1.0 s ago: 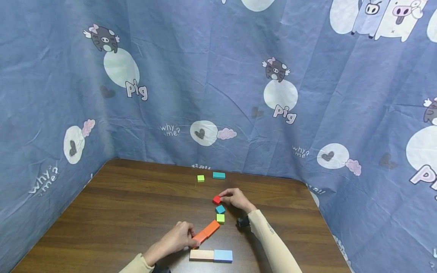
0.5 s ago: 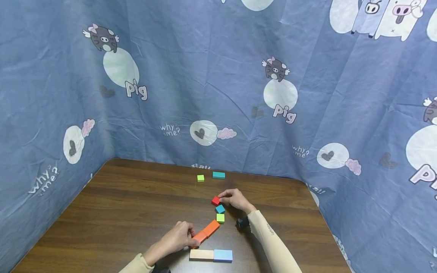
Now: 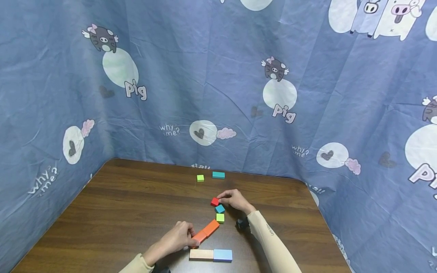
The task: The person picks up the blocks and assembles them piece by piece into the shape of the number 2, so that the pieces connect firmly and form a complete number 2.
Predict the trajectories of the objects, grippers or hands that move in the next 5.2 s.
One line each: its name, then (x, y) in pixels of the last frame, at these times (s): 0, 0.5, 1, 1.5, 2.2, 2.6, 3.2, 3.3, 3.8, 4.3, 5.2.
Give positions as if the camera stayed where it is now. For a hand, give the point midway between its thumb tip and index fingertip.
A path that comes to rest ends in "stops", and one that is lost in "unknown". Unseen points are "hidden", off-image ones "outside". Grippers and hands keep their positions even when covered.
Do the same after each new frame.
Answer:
left hand: (191, 240) (191, 240) (191, 240) (191, 239) (192, 238) (190, 232) (199, 194) (201, 188) (204, 176) (205, 172) (209, 173)
right hand: (212, 199) (213, 200) (215, 194) (216, 202) (212, 208) stops

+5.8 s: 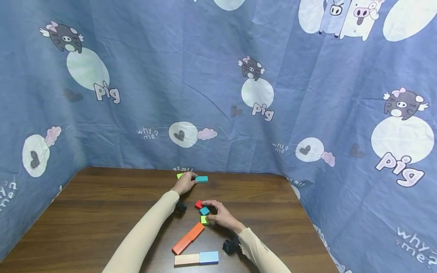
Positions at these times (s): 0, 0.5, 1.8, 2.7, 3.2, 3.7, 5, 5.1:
long teal block: (201, 179) (199, 184) (186, 197) (186, 201) stops
left hand: (192, 178) (189, 183) (175, 195) (176, 200) stops

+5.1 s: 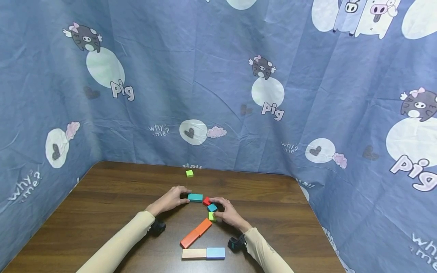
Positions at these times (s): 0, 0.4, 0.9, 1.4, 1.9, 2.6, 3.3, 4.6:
small lime green block: (190, 173) (190, 173) (190, 173) (190, 173) (190, 173) (190, 174) (190, 175) (180, 190)
left hand: (185, 195) (186, 193) (180, 187) (177, 178) (180, 174) (182, 172) (183, 173) (173, 187)

